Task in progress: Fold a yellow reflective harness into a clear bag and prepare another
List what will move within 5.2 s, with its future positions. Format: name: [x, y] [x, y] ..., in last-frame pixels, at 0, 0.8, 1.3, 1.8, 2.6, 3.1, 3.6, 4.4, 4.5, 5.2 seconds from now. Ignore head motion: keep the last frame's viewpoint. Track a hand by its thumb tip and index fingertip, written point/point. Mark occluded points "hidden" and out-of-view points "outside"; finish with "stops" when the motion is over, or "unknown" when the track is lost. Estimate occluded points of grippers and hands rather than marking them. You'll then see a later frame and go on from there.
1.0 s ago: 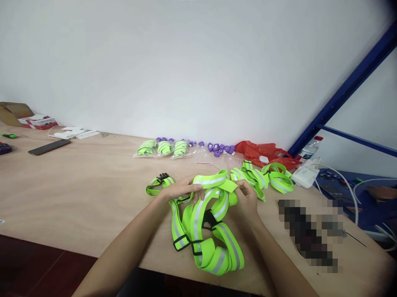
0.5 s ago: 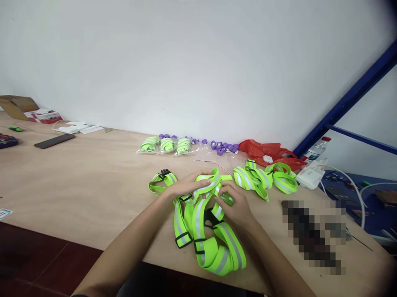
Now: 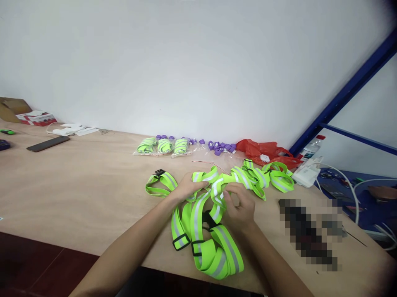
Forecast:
yellow reflective harness: [202, 216] [200, 215] [199, 216] [202, 212] [202, 211] [202, 211] [202, 218] [196, 227] stops
left hand: [211, 183]/[207, 182] [200, 171]/[197, 166] [202, 174]/[201, 169] [196, 166]/[191, 166] [189, 161]/[184, 160] [198, 166]/[193, 168] [218, 197]/[224, 181] [210, 198]/[215, 195] [207, 198]/[214, 194] [204, 184]/[206, 189]
right hand: [225, 192]/[224, 191] [224, 183]/[218, 179] [217, 192]/[212, 189] [232, 184]/[230, 184] [235, 187]/[228, 179] [237, 178]/[235, 183] [234, 180]/[235, 184] [219, 192]/[219, 201] [219, 193]/[218, 202] [216, 194]/[220, 202]

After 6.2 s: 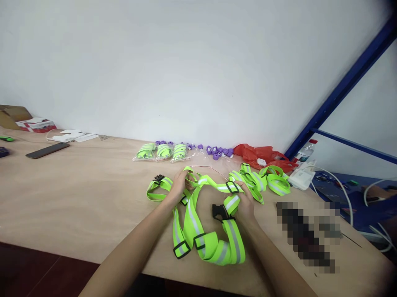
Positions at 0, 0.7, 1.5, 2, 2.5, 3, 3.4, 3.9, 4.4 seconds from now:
yellow reflective harness: [198, 216] [200, 216] [203, 215] [202, 213] [198, 210] [197, 212] [197, 214] [197, 214] [195, 208]
left hand: [190, 169]/[192, 175] [194, 170]/[195, 168] [201, 189]/[199, 176] [180, 175]/[184, 167] [165, 169]/[167, 172] [177, 177]/[174, 183] [194, 189]/[186, 188] [190, 184]/[186, 184] [182, 166]/[176, 168]

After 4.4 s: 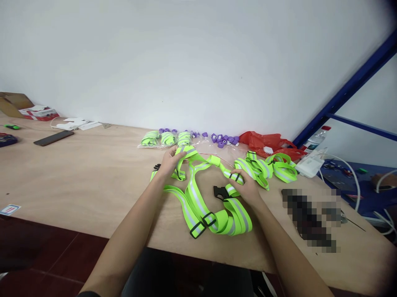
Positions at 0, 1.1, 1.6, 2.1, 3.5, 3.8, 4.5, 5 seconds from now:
yellow reflective harness: [201, 193] [199, 193] [201, 189] [204, 191] [210, 188] stops
left hand: [188, 152]/[181, 154] [190, 156]/[185, 143] [192, 162]/[189, 148] [225, 185]/[219, 189] [229, 222]/[229, 210] [218, 212]/[221, 210] [205, 199]/[213, 197] [222, 204]/[225, 200]
right hand: [227, 178]/[231, 174] [235, 208]/[231, 201] [245, 195]/[239, 192] [242, 183]/[241, 180] [277, 169]/[273, 169] [283, 170]/[277, 170] [301, 177]/[296, 177] [288, 174]/[283, 174]

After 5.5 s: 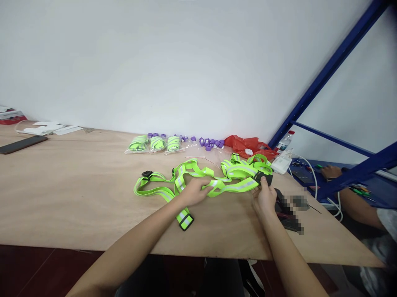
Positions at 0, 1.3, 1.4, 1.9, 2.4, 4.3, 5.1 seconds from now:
yellow reflective harness: [200, 186] [202, 187] [202, 188] [205, 193] [205, 201] [163, 178] [166, 182]
left hand: [215, 187]/[212, 193] [197, 190]/[203, 184] [196, 188]/[201, 187] [204, 184]/[199, 188] [216, 202]/[211, 207] [73, 67]/[98, 83] [111, 67]/[129, 96]
right hand: [261, 174]/[260, 175] [268, 176]/[264, 179] [268, 177]/[265, 178] [280, 170]/[274, 163] [259, 153]/[254, 146] [244, 186]/[247, 190] [189, 183]/[188, 179]

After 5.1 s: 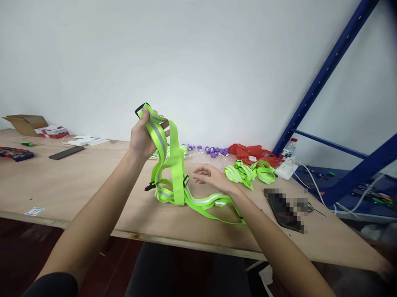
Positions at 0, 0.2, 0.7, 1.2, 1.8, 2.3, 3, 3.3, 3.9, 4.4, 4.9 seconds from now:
yellow reflective harness: [176, 173] [178, 174] [186, 178] [205, 172] [217, 179] [222, 185] [206, 163] [207, 162] [212, 175] [228, 174] [227, 178]
left hand: [148, 103]/[156, 117] [153, 107]/[159, 120] [146, 125]/[155, 136] [137, 133]/[166, 148] [202, 195]/[206, 193] unknown
right hand: [194, 179]/[193, 177] [184, 188]/[180, 180] [216, 154]/[218, 156] [233, 104]/[232, 112] [236, 92]/[234, 101] [252, 102]/[249, 110] [285, 125]/[284, 129] [286, 122]/[289, 127] [275, 143]/[273, 128] [248, 125]/[242, 122] [276, 140]/[290, 141]

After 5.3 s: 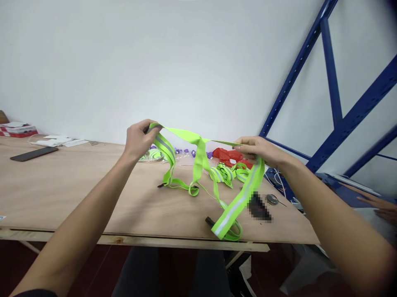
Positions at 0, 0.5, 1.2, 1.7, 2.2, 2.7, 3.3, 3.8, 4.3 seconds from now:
yellow reflective harness: [202, 172] [200, 170] [198, 161] [199, 160] [202, 159] [198, 162] [202, 168] [201, 169] [200, 171]
left hand: [160, 129]/[162, 131] [148, 132]/[151, 130] [150, 124]/[144, 117] [145, 136]/[148, 128] [156, 126]/[153, 116] [146, 100]/[137, 107] [152, 140]/[149, 135] [150, 130]/[154, 132] unknown
right hand: [233, 149]/[241, 148] [237, 144]/[242, 143] [238, 144]/[250, 144] [239, 136]/[248, 142] [244, 132]/[249, 134] unknown

